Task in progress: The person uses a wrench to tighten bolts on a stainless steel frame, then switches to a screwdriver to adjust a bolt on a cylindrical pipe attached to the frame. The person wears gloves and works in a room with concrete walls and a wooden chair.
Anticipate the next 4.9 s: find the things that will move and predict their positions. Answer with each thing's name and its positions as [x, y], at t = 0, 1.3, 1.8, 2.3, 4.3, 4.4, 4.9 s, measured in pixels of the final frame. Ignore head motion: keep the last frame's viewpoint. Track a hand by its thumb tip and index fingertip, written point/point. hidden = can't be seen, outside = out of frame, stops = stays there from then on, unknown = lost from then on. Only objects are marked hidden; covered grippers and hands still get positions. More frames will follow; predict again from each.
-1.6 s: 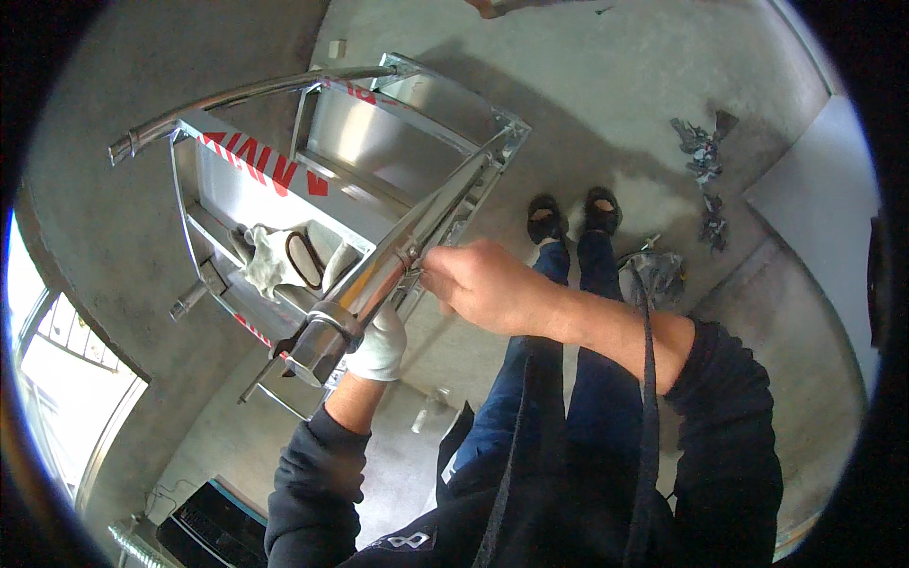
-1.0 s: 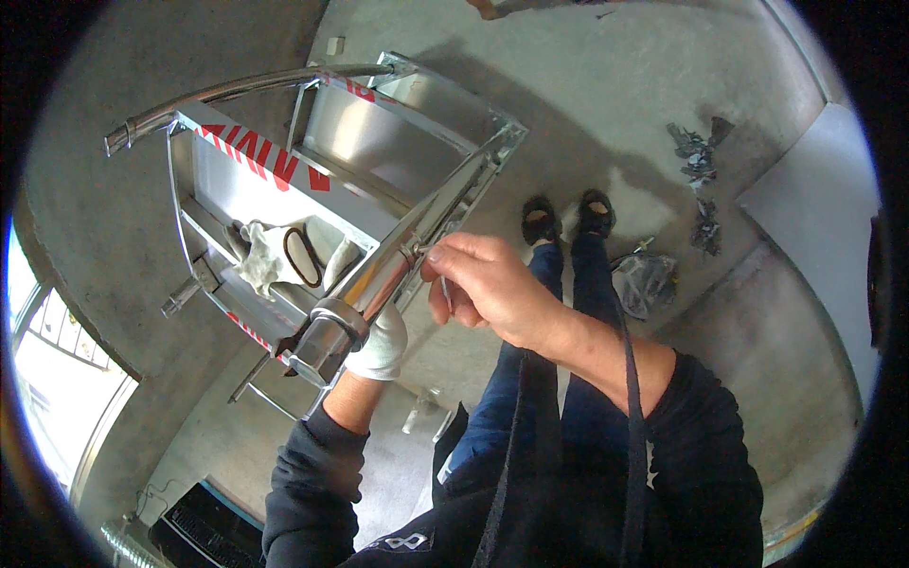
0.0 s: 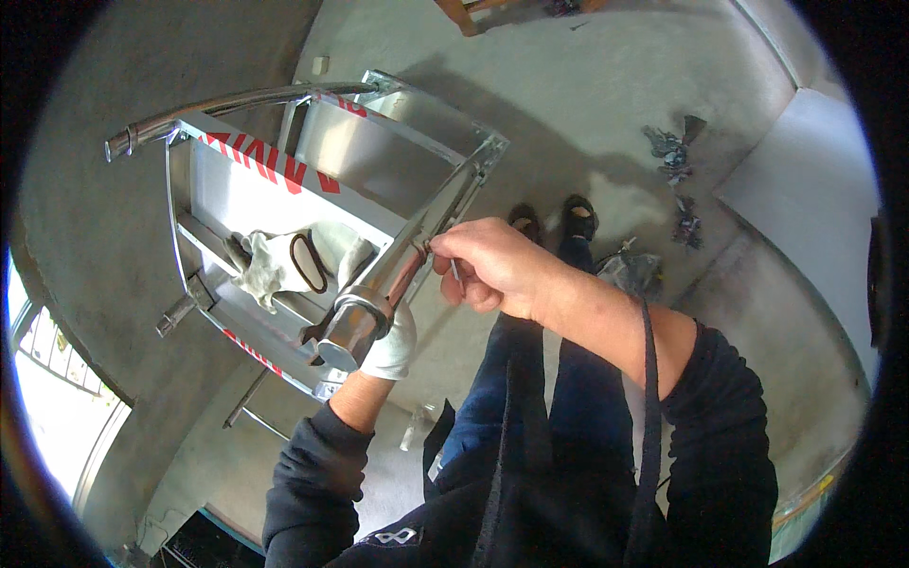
dark open-ended wrench: [318, 327] [318, 331] [311, 339] [306, 351] [311, 347] stops
small silver hex key: [454, 268] [441, 276] [438, 279] [441, 280] [447, 301] [430, 259] [428, 258]
left hand: [393, 275]/[358, 247] [392, 275]/[368, 251] [394, 279]/[395, 256] [379, 288]/[385, 267] [368, 297]/[383, 283] [366, 298]/[376, 279] [358, 299]/[356, 278]
right hand: [435, 239]/[436, 267] [429, 249]/[422, 268] [425, 251]/[421, 275] [439, 247]/[430, 278] [434, 266]/[437, 295] [435, 261]/[443, 285] [426, 268]/[446, 281]

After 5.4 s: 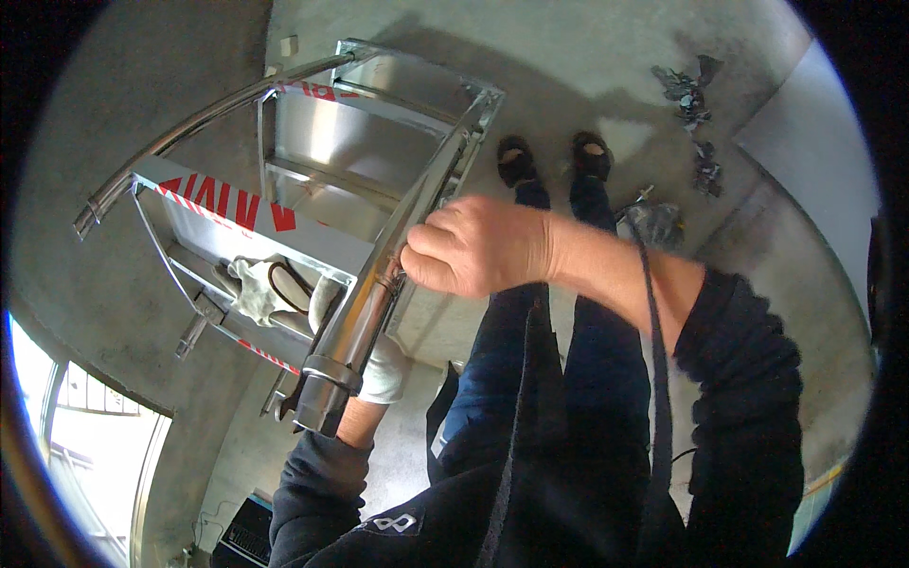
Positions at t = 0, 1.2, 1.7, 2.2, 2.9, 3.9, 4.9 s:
small silver hex key: [401, 263] [438, 304] [432, 313] [402, 271] hidden [410, 242] [440, 307]
left hand: [367, 306]/[333, 272] [350, 311]/[326, 280] [359, 308]/[357, 278] [360, 299]/[334, 268] [367, 299]/[329, 269] [363, 302]/[327, 273] [355, 298]/[310, 273]
right hand: [430, 267]/[421, 256] [409, 273]/[413, 302] [408, 274]/[416, 309] [404, 270]/[420, 291] [428, 259]/[412, 251] [394, 268]/[408, 267] [414, 269]/[416, 293]

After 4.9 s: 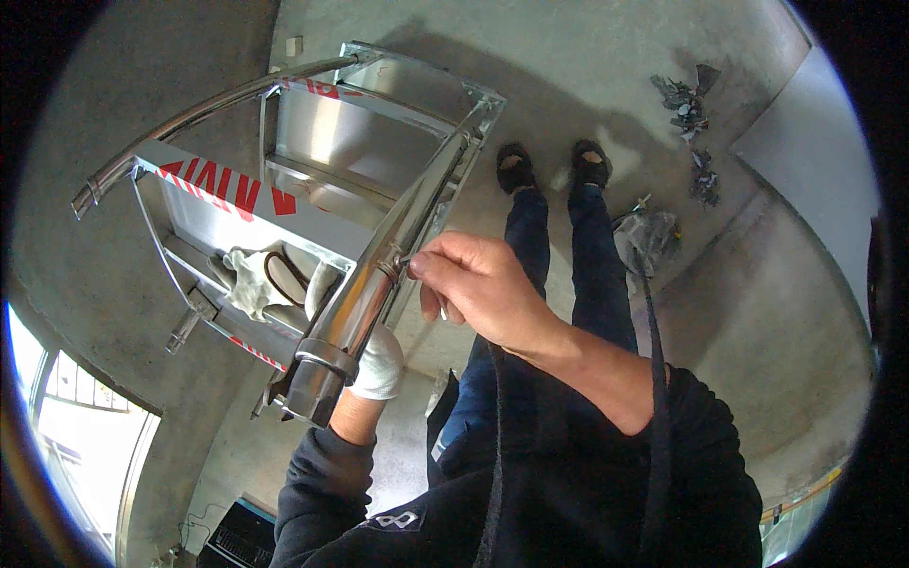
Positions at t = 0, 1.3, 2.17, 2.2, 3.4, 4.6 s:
dark open-ended wrench: [308, 338] [308, 339] [320, 324] [318, 322] [363, 350] [350, 333]
small silver hex key: [440, 301] [430, 242] [431, 229] [433, 229] hidden [413, 263]
left hand: [353, 291]/[307, 265] [356, 294]/[316, 268] [341, 302]/[334, 274] [342, 299]/[335, 273] [375, 294]/[357, 272] [379, 294]/[358, 265]
right hand: [415, 261]/[417, 286] [419, 248]/[431, 245] [402, 262]/[416, 258] [404, 264]/[416, 255] [439, 263]/[441, 258] [428, 259]/[438, 254]

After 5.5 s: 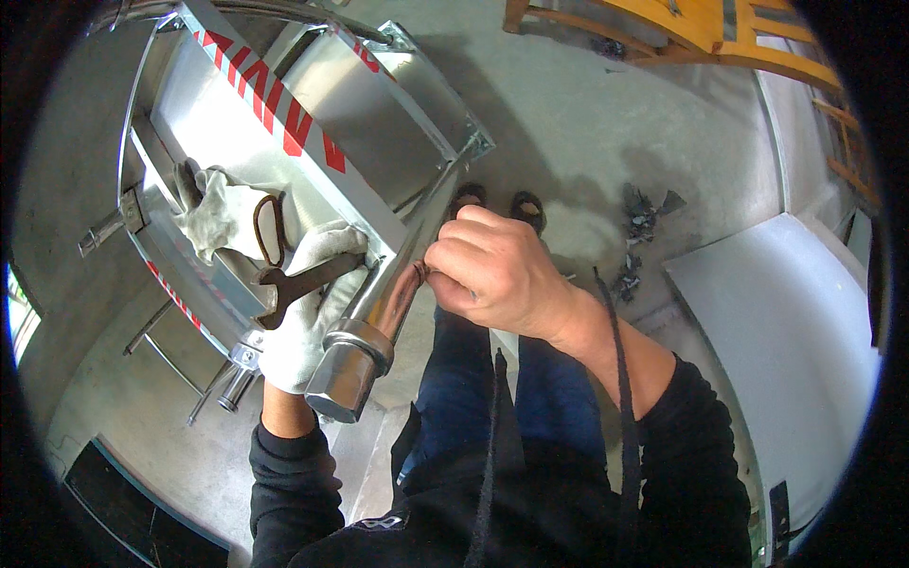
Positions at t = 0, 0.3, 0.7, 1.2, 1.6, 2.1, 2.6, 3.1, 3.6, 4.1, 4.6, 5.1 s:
dark open-ended wrench: [308, 280] [296, 272] [333, 308] [302, 269] [320, 258] [304, 246] [280, 209] [310, 212] [319, 200] [331, 205] [338, 215] [331, 219]
small silver hex key: [429, 273] [454, 284] [454, 285] stops
left hand: [353, 275]/[347, 246] [355, 278]/[349, 245] [372, 285]/[368, 251] [361, 274]/[355, 241] [363, 276]/[355, 234] [355, 266]/[344, 228] [321, 256]/[320, 218] [365, 256]/[351, 236] [365, 255]/[352, 233] [365, 253]/[356, 241] [363, 257]/[355, 239] [362, 262]/[353, 243]
right hand: [443, 270]/[442, 265] [447, 272]/[456, 272] [452, 273]/[448, 265] [450, 275]/[448, 266] [452, 276]/[460, 276] [451, 278]/[456, 271] [445, 288]/[442, 267] [447, 278]/[449, 266] [449, 278]/[451, 269] [446, 285]/[433, 250] [442, 283]/[422, 240] [441, 283]/[425, 240]

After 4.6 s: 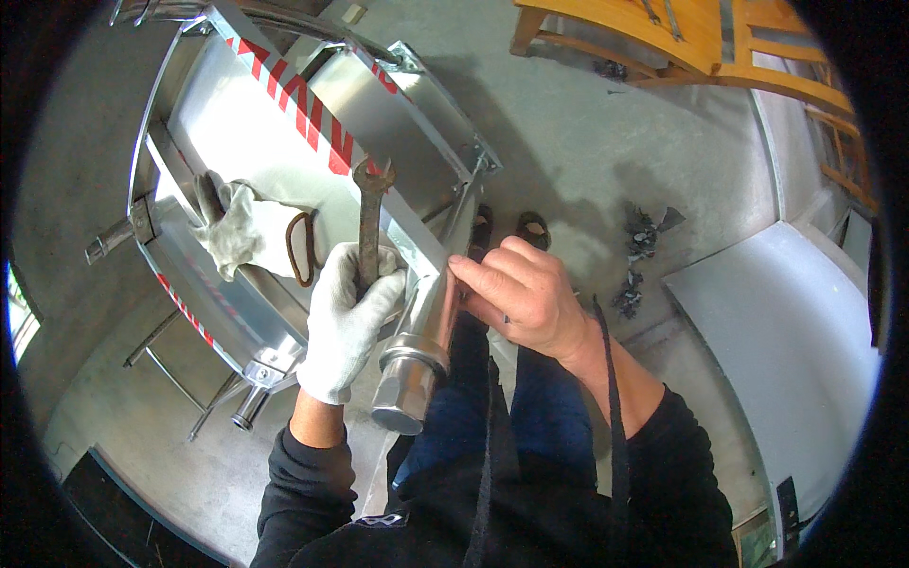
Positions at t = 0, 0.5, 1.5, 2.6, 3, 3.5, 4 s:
dark open-ended wrench: [369, 234] [362, 238] [345, 230] [352, 227] stops
right hand: [470, 301]/[457, 261] [469, 301]/[460, 260] [474, 295]/[472, 282] stops

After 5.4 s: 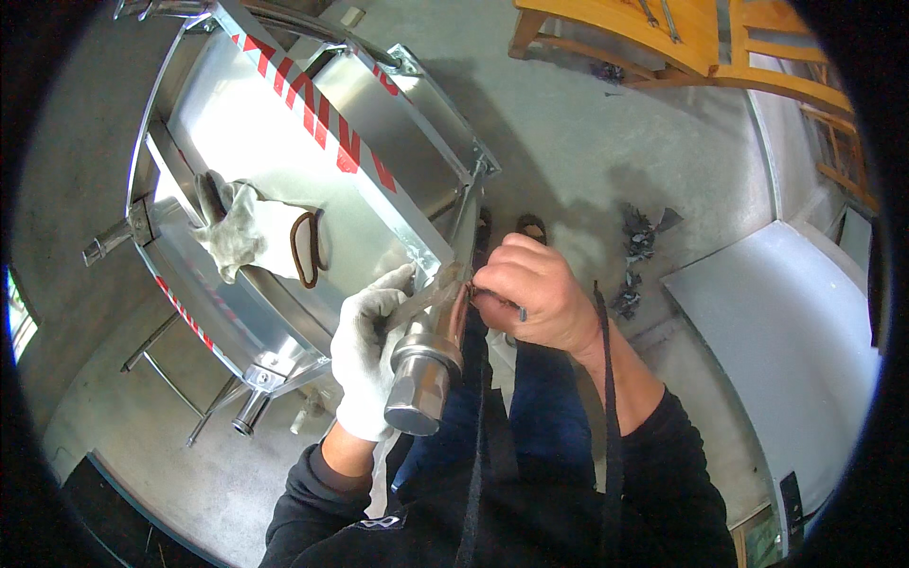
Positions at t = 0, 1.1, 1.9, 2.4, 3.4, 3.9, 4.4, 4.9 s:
dark open-ended wrench: [412, 307] [395, 274] [372, 272] [369, 272] [368, 267] stops
small silver hex key: [504, 302] [497, 297] [501, 288] [499, 281] [506, 297] [502, 285] [497, 288] [508, 295]
left hand: [424, 315]/[393, 303] [430, 310]/[377, 292] [414, 308]/[375, 295] [404, 304]/[372, 291] [388, 293]/[374, 288] stops
right hand: [485, 298]/[482, 286] [478, 299]/[484, 283] [464, 296]/[469, 290] [460, 286]/[464, 293] [470, 277]/[470, 295] [466, 294]/[469, 295] [464, 303]/[470, 291] [470, 279]/[469, 297]

